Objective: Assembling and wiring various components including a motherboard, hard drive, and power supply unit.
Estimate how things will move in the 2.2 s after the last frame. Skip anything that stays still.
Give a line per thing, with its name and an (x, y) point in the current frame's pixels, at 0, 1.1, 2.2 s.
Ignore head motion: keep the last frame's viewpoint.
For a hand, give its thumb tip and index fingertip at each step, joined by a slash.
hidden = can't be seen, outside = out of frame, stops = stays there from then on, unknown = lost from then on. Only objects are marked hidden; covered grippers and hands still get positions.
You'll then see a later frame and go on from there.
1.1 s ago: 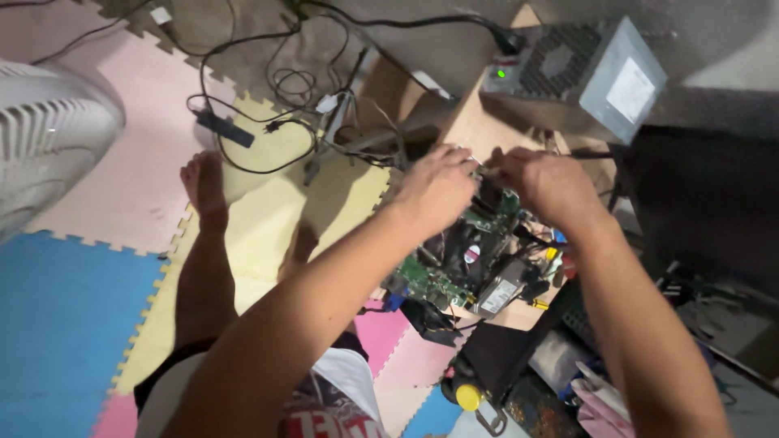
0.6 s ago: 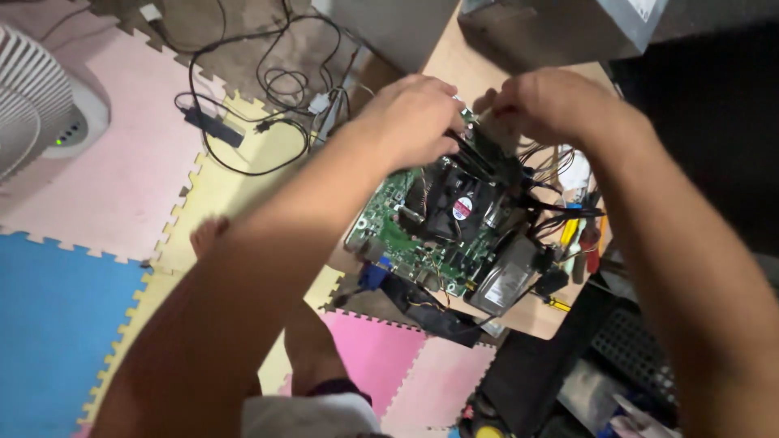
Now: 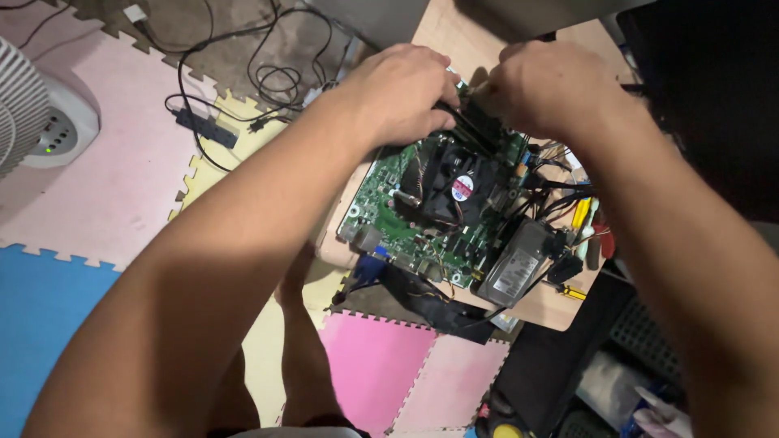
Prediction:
power supply cable bundle with white connector: (489, 100) (524, 97) (490, 100)
right hand: (483, 105)/(514, 94) (526, 98)/(525, 59) (504, 96)/(503, 91)

